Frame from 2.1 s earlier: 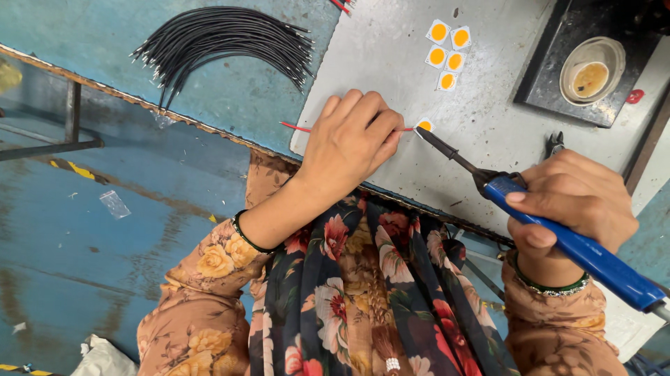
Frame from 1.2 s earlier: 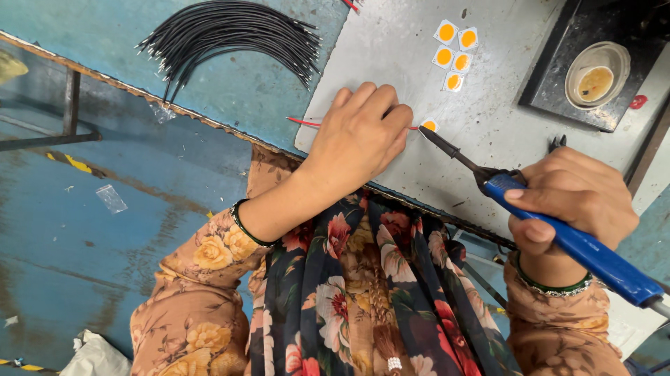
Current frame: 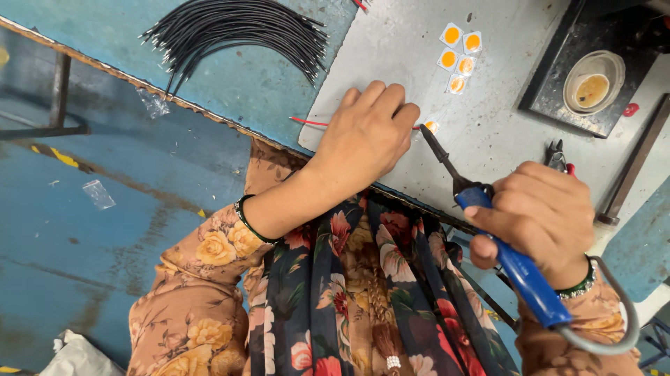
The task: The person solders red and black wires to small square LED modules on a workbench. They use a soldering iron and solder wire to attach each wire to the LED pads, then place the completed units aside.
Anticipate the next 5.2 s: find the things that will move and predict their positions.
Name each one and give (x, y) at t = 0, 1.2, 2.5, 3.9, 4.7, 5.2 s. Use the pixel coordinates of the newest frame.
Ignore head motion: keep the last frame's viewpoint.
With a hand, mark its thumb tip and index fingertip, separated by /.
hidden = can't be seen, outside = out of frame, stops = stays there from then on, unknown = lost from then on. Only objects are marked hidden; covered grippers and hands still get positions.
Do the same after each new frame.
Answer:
blue soldering iron: (486, 218) (542, 202) (562, 208) (632, 168) (669, 151) (637, 156)
square white and yellow LED module: (448, 59) (448, 59) (448, 59) (448, 59) (434, 84) (467, 92)
left hand: (406, 133)/(406, 122) (406, 129)/(406, 119) (404, 129)/(404, 116) outside (418, 83)/(438, 79) outside
right hand: (481, 229)/(490, 207) (563, 216)/(564, 193) (617, 229)/(600, 218) outside outside outside

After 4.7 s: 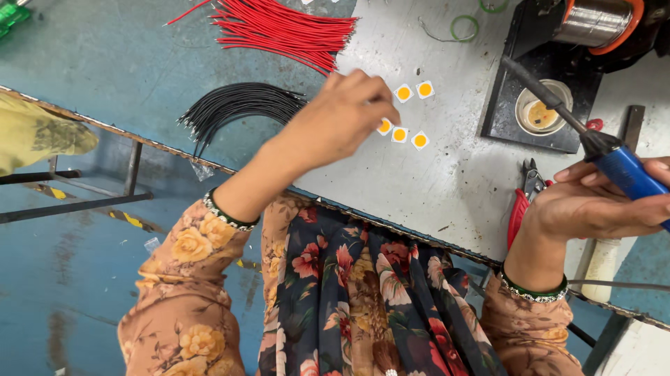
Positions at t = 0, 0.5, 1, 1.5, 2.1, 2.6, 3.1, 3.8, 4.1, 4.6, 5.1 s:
blue soldering iron: (607, 155) (586, 163) (595, 165) (590, 167) (578, 170) (575, 170) (574, 173) (526, 200) (469, 212) (470, 209) (471, 199)
red wire: hidden hidden hidden (317, 129) (323, 127) (333, 132) (333, 148) (318, 171) (316, 182) stops
left hand: (376, 127)/(390, 122) (319, 52)/(315, 32) unknown
right hand: outside/(636, 171) (662, 194)/(624, 164) outside/(633, 168) outside/(626, 178) (669, 204)/(618, 177) (667, 202)/(614, 173) (664, 201)/(611, 179) (593, 222)/(569, 208) (478, 229)/(482, 206) (494, 229)/(496, 202) (496, 214)/(495, 190)

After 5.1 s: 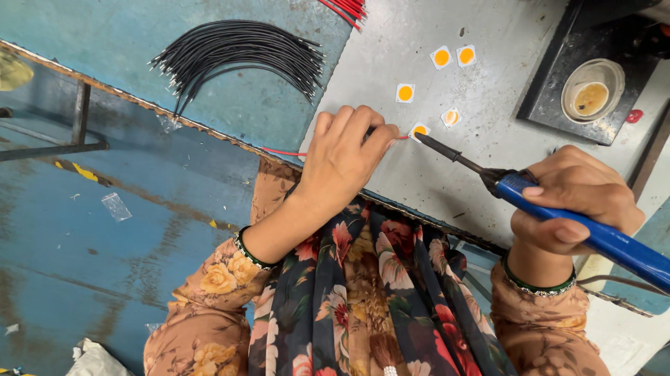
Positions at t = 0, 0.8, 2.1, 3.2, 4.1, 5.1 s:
blue soldering iron: (529, 196) (521, 202) (493, 208) (496, 207) (499, 206) (510, 205)
right hand: (568, 222)/(555, 187) (541, 220)/(538, 188) (500, 228)/(499, 199) (501, 225)/(500, 197) (506, 218)/(506, 194) (529, 224)/(527, 193)

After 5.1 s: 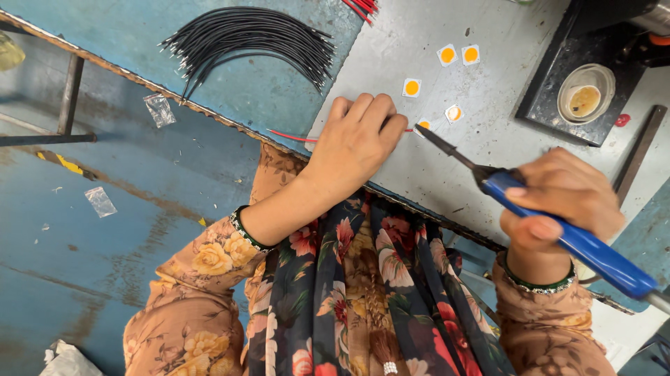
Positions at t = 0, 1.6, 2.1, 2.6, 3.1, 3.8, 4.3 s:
blue soldering iron: (519, 198) (628, 173) (655, 155) (600, 179) (595, 174) (563, 177) (533, 191)
red wire: hidden hidden outside (354, 106) (342, 93) stops
right hand: (541, 216)/(534, 187) outside outside/(669, 177) outside/(656, 189) outside/(634, 193) (655, 223)/(606, 182) (552, 205)/(541, 174)

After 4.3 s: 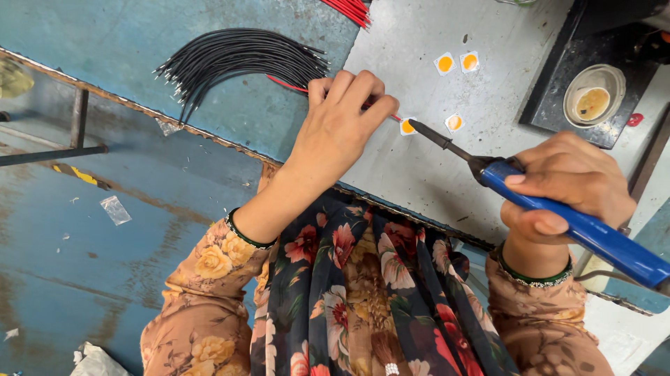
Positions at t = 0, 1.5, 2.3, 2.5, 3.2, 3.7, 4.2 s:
blue soldering iron: (523, 190) (516, 188) (517, 189) (514, 188) (500, 191) stops
left hand: (378, 117)/(392, 108) (374, 128)/(387, 116) stops
right hand: (540, 204)/(532, 173) (527, 195)/(521, 170) (531, 197)/(524, 172) (527, 193)/(521, 171) (512, 199)/(505, 176) (522, 208)/(516, 181) (522, 212)/(518, 181)

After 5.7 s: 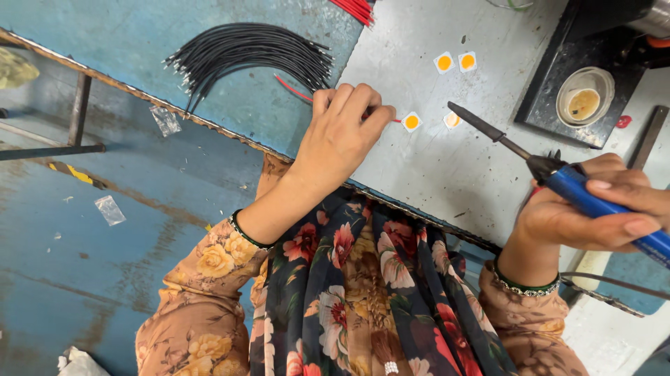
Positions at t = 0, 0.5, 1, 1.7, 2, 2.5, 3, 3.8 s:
blue soldering iron: (565, 184) (629, 152) (644, 158) (652, 156) (652, 156) (643, 161) (646, 153) (644, 150)
red wire: (335, 109) (305, 8) hidden hidden hidden hidden hidden hidden
square white and yellow LED module: (444, 63) (444, 63) (444, 63) (444, 63) (444, 63) (445, 92) (444, 102) (444, 102)
square white and yellow LED module: (467, 62) (467, 62) (467, 62) (467, 62) (467, 62) (467, 62) (470, 44) (464, 51)
square white and yellow LED module: (411, 122) (421, 27) hidden hidden hidden hidden hidden hidden
square white and yellow LED module: (452, 119) (452, 119) (452, 119) (448, 117) (420, 127) stops
left hand: (376, 126)/(389, 113) (362, 31)/(371, 18) unknown
right hand: (648, 213)/(618, 192) outside/(659, 159) outside/(668, 175) outside outside outside/(666, 169) outside outside/(666, 164)

